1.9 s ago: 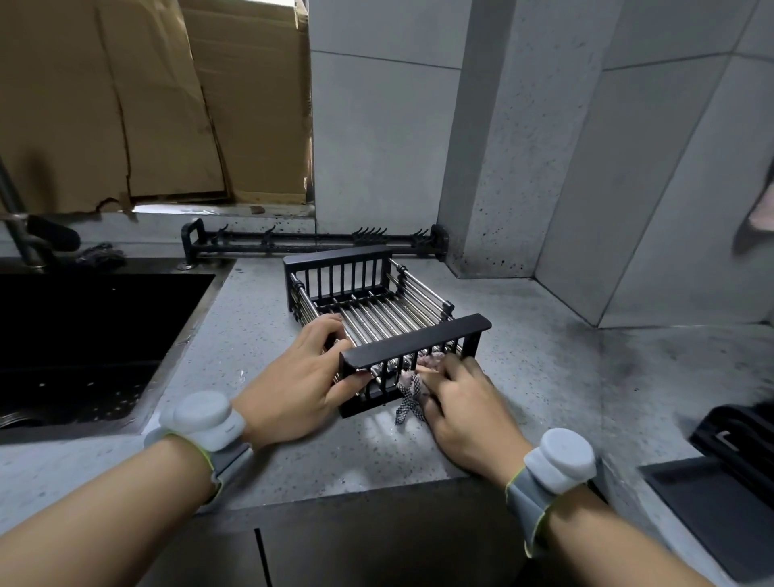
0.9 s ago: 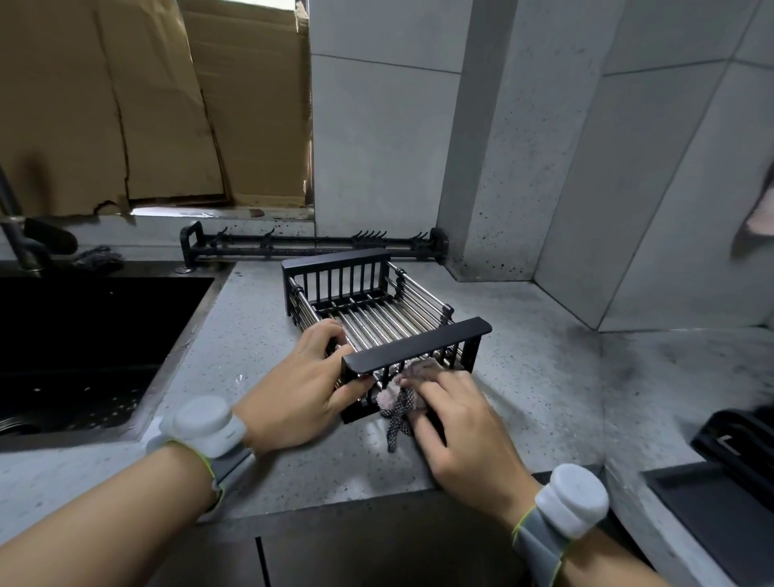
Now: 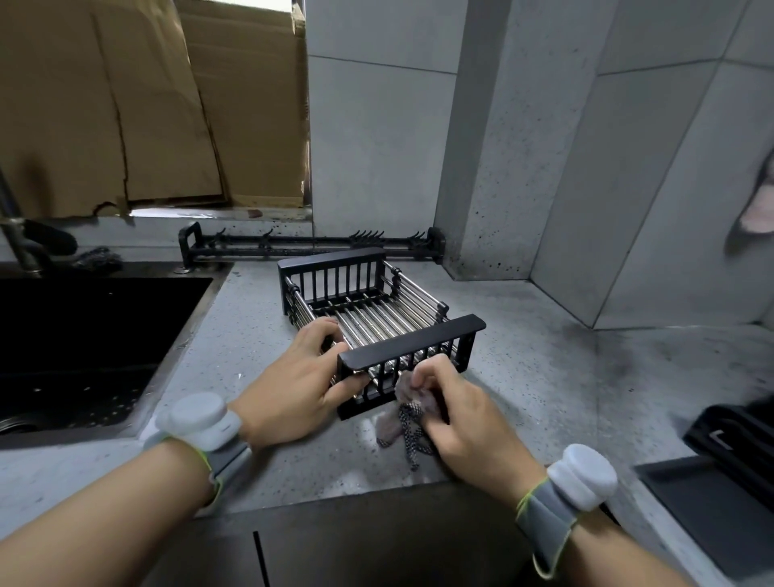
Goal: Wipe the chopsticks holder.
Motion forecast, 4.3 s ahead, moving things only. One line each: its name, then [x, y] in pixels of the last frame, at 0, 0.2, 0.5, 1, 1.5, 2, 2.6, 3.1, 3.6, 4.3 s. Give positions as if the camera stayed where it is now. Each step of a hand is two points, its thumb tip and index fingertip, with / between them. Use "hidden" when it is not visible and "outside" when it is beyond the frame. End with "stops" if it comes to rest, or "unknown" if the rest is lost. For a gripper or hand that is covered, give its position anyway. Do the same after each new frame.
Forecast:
black and steel drain rack: [376, 327] [376, 328] [375, 327] [375, 327] [373, 324] [372, 324] [382, 340] [386, 350] [391, 358] [383, 357]
pink and grey cloth: [406, 418] [388, 408] [387, 403] [402, 415] [371, 420] [367, 430] [531, 323] [492, 269] [393, 311] [340, 310]
left hand: [365, 378]/[351, 369] [364, 378]/[349, 369] [363, 377]/[349, 370] [328, 371]/[331, 316] [330, 349]/[331, 323] [332, 348]/[330, 324] [439, 368]/[396, 359] [386, 381]/[353, 380] [396, 386]/[365, 387] [395, 382]/[365, 385]
right hand: [428, 412]/[409, 393] [408, 399]/[393, 380] [395, 405]/[381, 390] [421, 404]/[402, 401] [389, 406]/[362, 395] [388, 413]/[361, 408] [547, 291]/[548, 272] [497, 215]/[509, 189] [400, 272]/[385, 261] [353, 309]/[343, 308]

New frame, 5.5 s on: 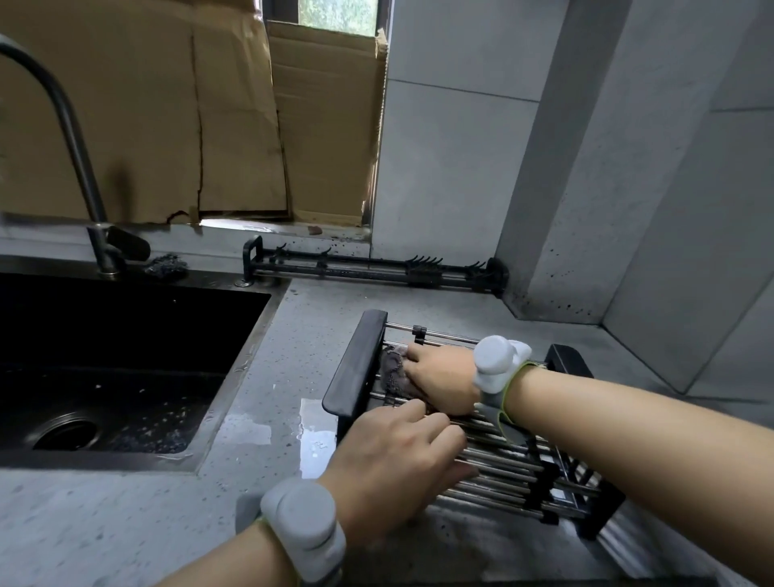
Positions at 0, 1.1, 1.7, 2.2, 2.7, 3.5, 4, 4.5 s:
pink and grey cloth: [397, 374] hidden hidden [482, 394] [404, 396] [391, 395] [479, 413] [418, 386]

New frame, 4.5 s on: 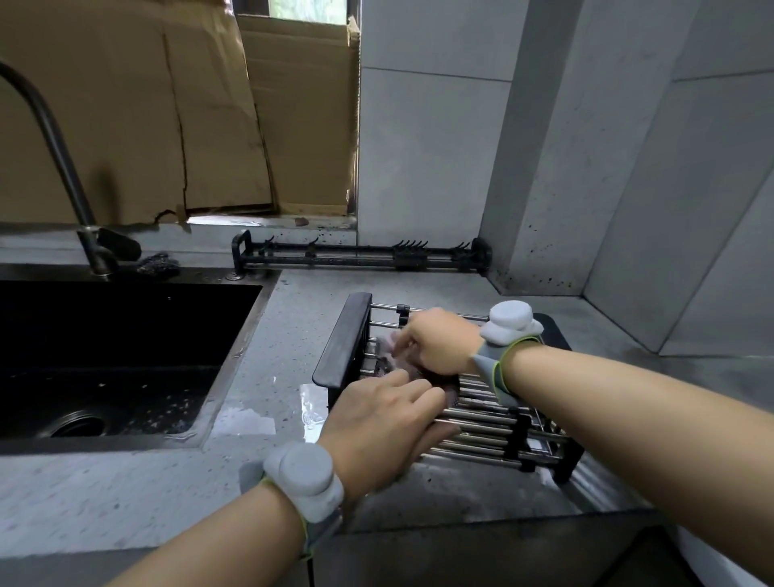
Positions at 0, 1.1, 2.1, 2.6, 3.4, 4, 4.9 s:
pink and grey cloth: [405, 359] [441, 369] [456, 364] [382, 357] [471, 386] [409, 363] [481, 427]
left hand: [458, 421]/[428, 412] [456, 415]/[422, 409] [454, 410]/[418, 407] [455, 407]/[418, 406] [454, 411]/[418, 409] [400, 409]/[400, 394] [393, 415]/[396, 391]
right hand: [408, 349]/[390, 352] [450, 386]/[455, 385] [459, 356]/[434, 327] [395, 376]/[377, 384] [493, 382]/[473, 405] [415, 361]/[396, 347] [509, 388]/[503, 418]

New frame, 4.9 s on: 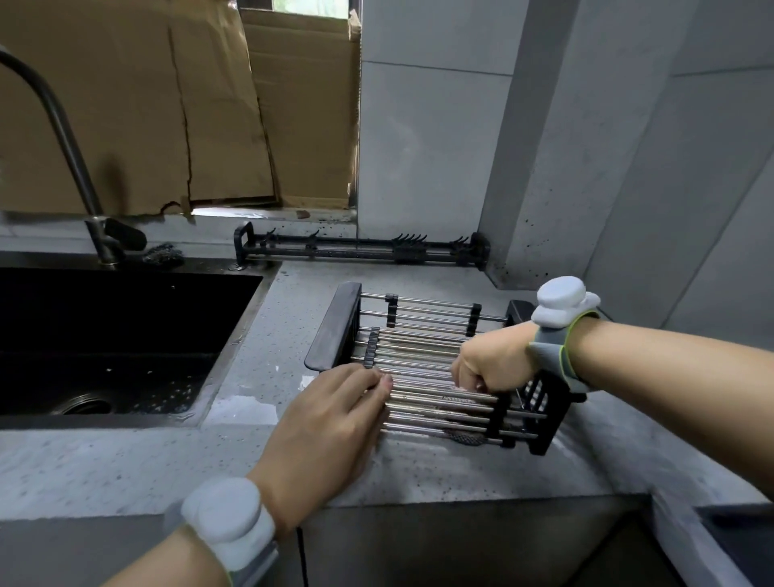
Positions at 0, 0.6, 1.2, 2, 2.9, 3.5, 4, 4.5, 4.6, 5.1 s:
black and steel drain rack: [435, 369] [438, 371] [437, 364] [439, 369] [432, 367] [432, 367] [444, 361] [474, 350] [473, 348] [485, 339]
pink and grey cloth: [466, 414] [459, 367] [381, 405] [412, 422] [425, 400] [401, 473] [472, 364] [380, 352] [389, 345] [395, 315]
left hand: [379, 400]/[382, 378] [352, 423]/[379, 388] [329, 397]/[343, 388] [322, 396]/[344, 390] [344, 386]/[353, 386] [344, 385]/[355, 383] [368, 333]/[380, 337] [361, 309]/[391, 326] [366, 305]/[391, 324] [404, 261]/[401, 301]
right hand: [494, 377]/[487, 406] [452, 349]/[450, 360] [377, 389]/[386, 382] [397, 393]/[407, 390] [426, 395]/[424, 383] [400, 501]/[421, 459] [474, 364]/[488, 347] [389, 369]/[392, 343] [404, 358]/[404, 332] [413, 322]/[411, 301]

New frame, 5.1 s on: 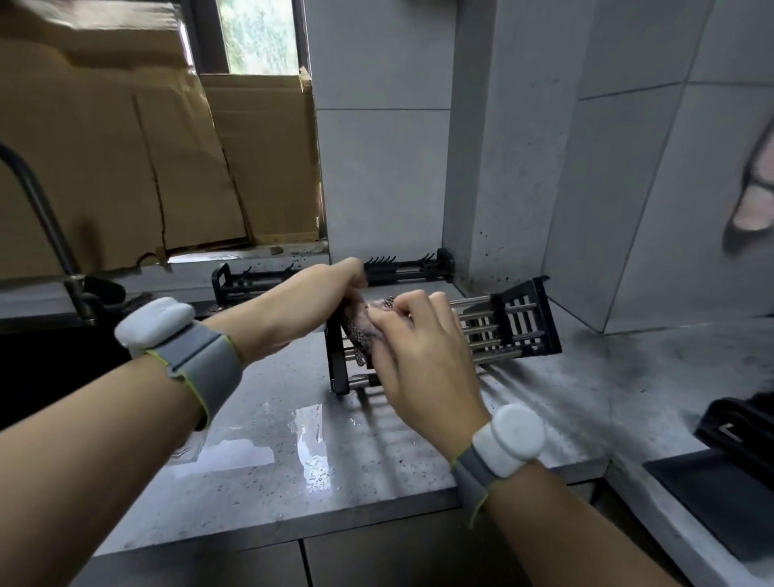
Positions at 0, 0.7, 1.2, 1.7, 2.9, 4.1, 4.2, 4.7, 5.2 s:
black and steel drain rack: [441, 335] [423, 336] [406, 335] [396, 332] [396, 332] [396, 337] [394, 336] [381, 334] [382, 335]
pink and grey cloth: [365, 327] [382, 330] [477, 303] [474, 302] [464, 315] [410, 289] [410, 297] [345, 273] [348, 298]
left hand: [365, 278]/[368, 313] [357, 305]/[338, 320] [340, 301]/[327, 316] [332, 298]/[322, 314] [335, 287]/[321, 307] [344, 265]/[328, 288] [340, 257]/[334, 278] [290, 300]/[287, 299] [315, 328]/[302, 318]
right hand: [382, 331]/[378, 313] [411, 348]/[403, 315] [486, 317]/[490, 307] [503, 299]/[504, 292] [487, 312]/[477, 299] [418, 295]/[409, 279] [414, 294]/[406, 280] [326, 235]/[317, 224] [326, 284]/[324, 283]

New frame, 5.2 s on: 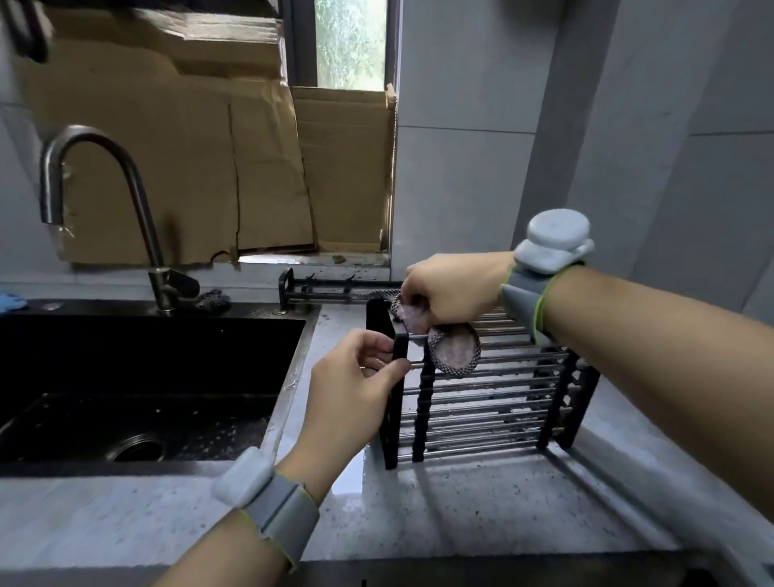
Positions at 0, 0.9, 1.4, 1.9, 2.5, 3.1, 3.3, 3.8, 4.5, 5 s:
black and steel drain rack: [478, 381] [489, 379] [488, 381] [484, 372] [499, 380] [499, 383] [498, 379] [490, 382] stops
pink and grey cloth: [438, 333] [409, 358] [447, 328] [400, 453] [384, 470] [437, 364] [442, 365] [553, 357] [566, 348] [433, 399]
right hand: [416, 316]/[413, 314] [427, 348]/[424, 322] [475, 323]/[462, 295] [430, 463]/[421, 453] [406, 468]/[390, 451] [444, 356]/[441, 324] [454, 339]/[442, 313] [566, 324]/[547, 319] [577, 337]/[564, 326] [444, 381]/[433, 353]

